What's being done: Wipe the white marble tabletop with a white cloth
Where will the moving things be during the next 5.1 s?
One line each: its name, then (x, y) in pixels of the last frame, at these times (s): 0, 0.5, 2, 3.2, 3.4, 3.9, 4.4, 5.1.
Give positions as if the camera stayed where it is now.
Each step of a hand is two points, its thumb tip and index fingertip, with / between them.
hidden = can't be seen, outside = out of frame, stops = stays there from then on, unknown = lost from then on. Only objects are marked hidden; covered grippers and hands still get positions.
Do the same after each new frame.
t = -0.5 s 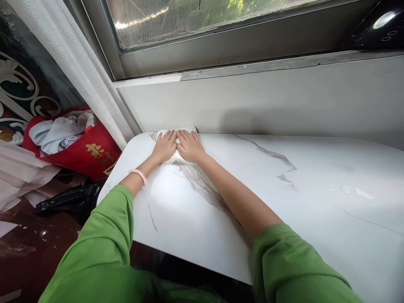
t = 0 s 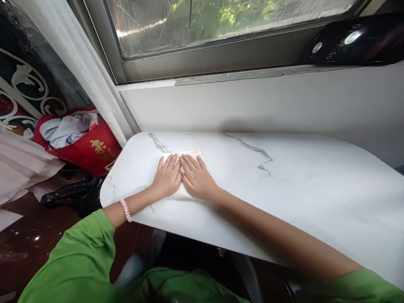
folded white cloth: (182, 175) (196, 206) (231, 205) (239, 147) (241, 149) (282, 217) (301, 221) (272, 146)
left hand: (178, 172)/(181, 160) (195, 202)/(198, 184) (231, 199)/(230, 181) (241, 141)/(241, 132) (241, 144)/(242, 135) (294, 216)/(285, 190) (314, 220)/(306, 192) (278, 140)/(277, 130)
right hand: (183, 173)/(179, 159) (199, 205)/(191, 183) (235, 201)/(227, 178) (245, 138)/(240, 131) (246, 144)/(241, 133) (291, 211)/(282, 185) (317, 207)/(299, 184) (280, 138)/(273, 129)

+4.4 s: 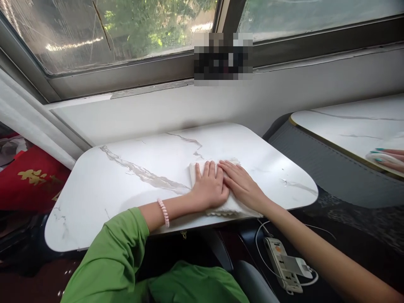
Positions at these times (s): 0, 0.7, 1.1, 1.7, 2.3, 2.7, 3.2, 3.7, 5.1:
folded white cloth: (222, 189) (199, 140) (221, 159) (275, 189) (256, 156) (234, 131) (239, 134) (279, 182) (217, 146)
left hand: (227, 185)/(220, 167) (200, 135)/(199, 128) (225, 154)/(219, 142) (282, 185)/(269, 165) (262, 151)/(254, 139) (236, 125)/(234, 121) (242, 130)/(239, 123) (284, 178)/(279, 160) (218, 140)/(216, 131)
right hand: (226, 176)/(215, 163) (201, 133)/(197, 127) (222, 152)/(215, 141) (277, 181)/(265, 163) (259, 148)/(248, 139) (237, 125)/(228, 120) (242, 128)/(235, 122) (284, 177)/(276, 156) (220, 141)/(213, 132)

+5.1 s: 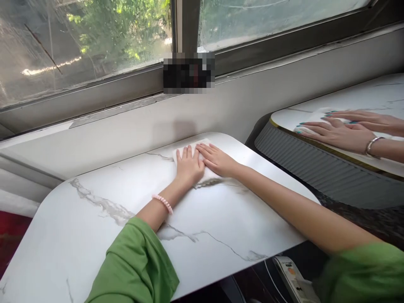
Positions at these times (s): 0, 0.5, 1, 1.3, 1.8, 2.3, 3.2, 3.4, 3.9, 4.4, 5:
folded white cloth: (201, 164) (235, 228) (184, 183) (166, 163) (171, 174) (191, 254) (139, 170) (138, 171) (144, 214) (134, 275) (114, 183)
left hand: (200, 159)/(197, 148) (242, 225)/(229, 197) (180, 173)/(179, 163) (162, 156)/(164, 149) (169, 170)/(169, 161) (193, 248)/(188, 219) (132, 167)/(137, 159) (132, 168)/(137, 160) (140, 209)/(143, 195) (128, 268)/(133, 238) (107, 180)/(114, 171)
right hand: (202, 159)/(195, 148) (240, 220)/(227, 196) (183, 173)/(178, 162) (166, 156)/(164, 146) (172, 170)/(168, 157) (195, 244)/(182, 216) (137, 166)/(137, 157) (137, 167)/(137, 158) (144, 210)/(142, 191) (134, 265)/(129, 234) (112, 179)/(113, 168)

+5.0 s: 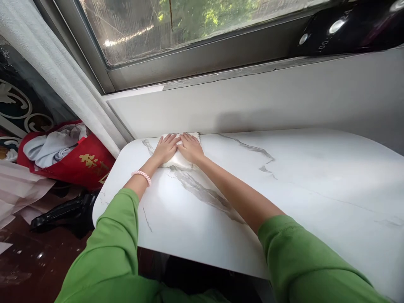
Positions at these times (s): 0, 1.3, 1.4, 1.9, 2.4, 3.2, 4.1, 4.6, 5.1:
folded white cloth: (179, 150) (165, 227) (162, 229) (152, 164) (154, 149) (130, 215) (135, 165) (141, 150) (128, 177)
left hand: (175, 145)/(181, 138) (158, 215)/(163, 194) (155, 218)/(160, 197) (150, 159)/(153, 149) (151, 145)/(154, 137) (125, 207)/(131, 189) (132, 160)/(135, 151) (138, 146)/(140, 139) (125, 172)/(128, 161)
right hand: (180, 144)/(180, 135) (162, 220)/(161, 195) (159, 224)/(157, 198) (149, 162)/(153, 149) (151, 147)/(154, 137) (124, 217)/(129, 193) (130, 165)/(134, 152) (136, 150)/(140, 140) (122, 178)/(127, 163)

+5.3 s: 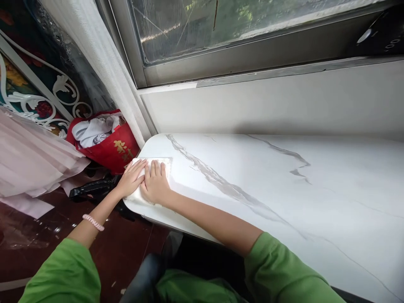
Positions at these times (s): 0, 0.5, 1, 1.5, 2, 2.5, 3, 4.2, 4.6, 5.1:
folded white cloth: (147, 180) (148, 196) (169, 152) (180, 144) (176, 177) (181, 204) (199, 163) (218, 178) (234, 220) (244, 175)
left hand: (144, 174)/(148, 163) (144, 189)/(149, 175) (166, 147)/(169, 139) (177, 138)/(180, 131) (171, 170)/(176, 159) (176, 195)/(180, 179) (195, 156)/(197, 147) (215, 171)/(213, 160) (234, 213)/(233, 190) (244, 167)/(241, 153)
right hand: (142, 182)/(147, 165) (142, 195)/(148, 177) (168, 146)/(169, 138) (179, 138)/(180, 132) (174, 173)/(175, 160) (179, 200)/(178, 180) (199, 157)/(197, 147) (219, 175)/(214, 161) (240, 218)/(228, 193) (248, 170)/(240, 154)

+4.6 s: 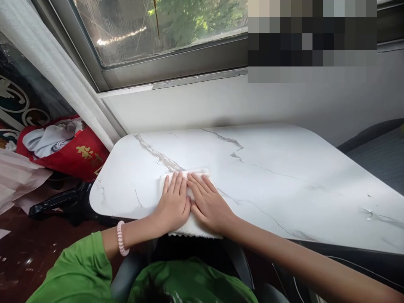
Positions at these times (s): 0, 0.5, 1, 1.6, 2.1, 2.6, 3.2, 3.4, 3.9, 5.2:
folded white cloth: (188, 203) (197, 164) (203, 136) (207, 156) (221, 199) (246, 209) (238, 161) (236, 146) (235, 137) (285, 207)
left hand: (187, 197)/(187, 179) (196, 158)/(194, 146) (202, 131)/(201, 124) (206, 150)/(203, 140) (222, 193)/(216, 174) (248, 203)/(238, 179) (238, 153)/(233, 141) (235, 141)/(231, 131) (235, 128)/(234, 121) (297, 203)/(278, 176)
right hand: (192, 201)/(183, 182) (199, 160)/(193, 148) (205, 132)/(200, 125) (209, 153)/(203, 142) (224, 195)/(213, 174) (249, 205)/(237, 180) (241, 155)/(231, 143) (239, 141)/(229, 132) (238, 129)/(232, 120) (290, 197)/(279, 174)

